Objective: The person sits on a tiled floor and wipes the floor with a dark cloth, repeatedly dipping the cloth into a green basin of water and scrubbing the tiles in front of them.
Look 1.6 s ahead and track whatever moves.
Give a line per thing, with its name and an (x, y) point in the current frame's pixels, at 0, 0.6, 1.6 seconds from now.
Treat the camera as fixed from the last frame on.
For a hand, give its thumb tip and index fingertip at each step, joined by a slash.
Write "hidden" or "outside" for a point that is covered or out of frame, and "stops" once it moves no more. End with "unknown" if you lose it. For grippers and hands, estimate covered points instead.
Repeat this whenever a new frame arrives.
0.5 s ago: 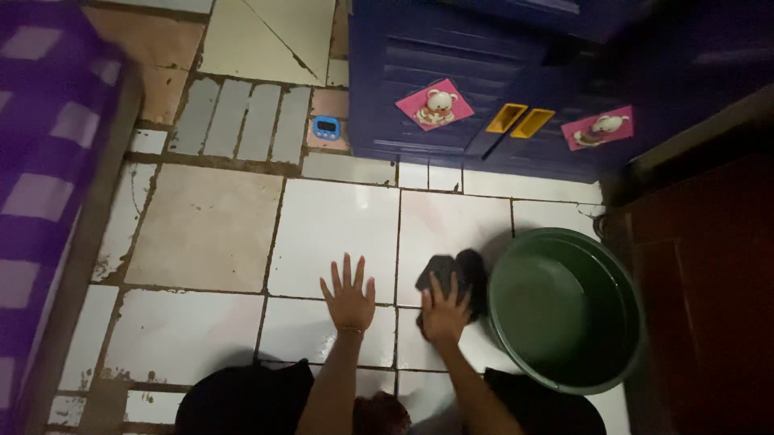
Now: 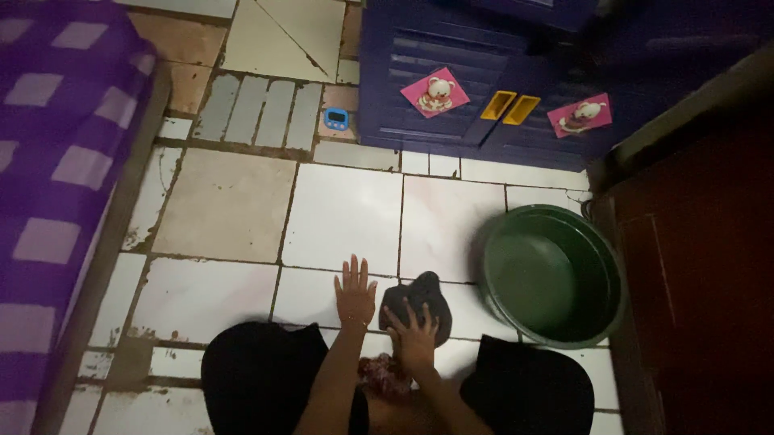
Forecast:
dark cloth: (417, 306) (406, 321) (527, 328)
left hand: (376, 282)/(365, 258) (392, 317)/(401, 308) (525, 328)/(513, 317)
right hand: (388, 329)/(386, 306) (397, 327)/(395, 309) (533, 324)/(531, 311)

